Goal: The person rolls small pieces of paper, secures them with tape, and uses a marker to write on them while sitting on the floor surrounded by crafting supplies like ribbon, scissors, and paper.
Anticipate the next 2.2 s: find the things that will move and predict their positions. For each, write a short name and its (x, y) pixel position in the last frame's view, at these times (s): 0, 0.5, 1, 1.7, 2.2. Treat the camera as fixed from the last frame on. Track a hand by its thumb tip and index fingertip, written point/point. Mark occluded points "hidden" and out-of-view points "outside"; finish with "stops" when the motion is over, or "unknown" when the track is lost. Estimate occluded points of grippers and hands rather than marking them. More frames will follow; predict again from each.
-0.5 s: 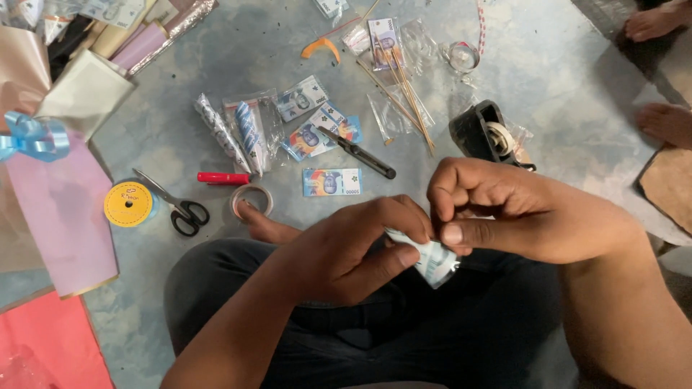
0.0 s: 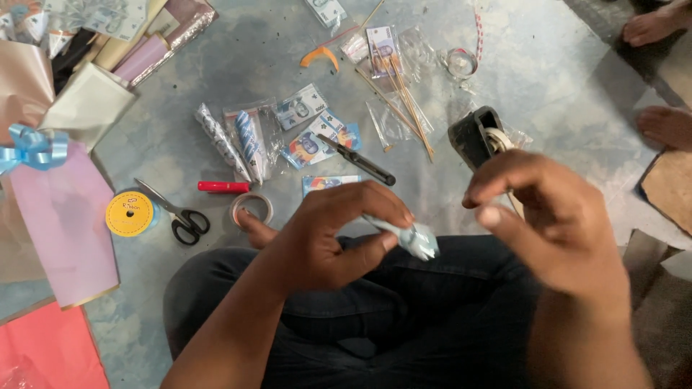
rolled paper banknote: (412, 238) (402, 166) (394, 174) stops
left hand: (393, 236)/(403, 230) (391, 182)/(383, 164) (389, 187)/(389, 195) (381, 203)/(376, 197) (377, 194)/(378, 175)
right hand: (483, 209)/(483, 200) (403, 188)/(426, 164) (394, 185)/(397, 177) (388, 192)/(397, 185) (388, 186)/(402, 167)

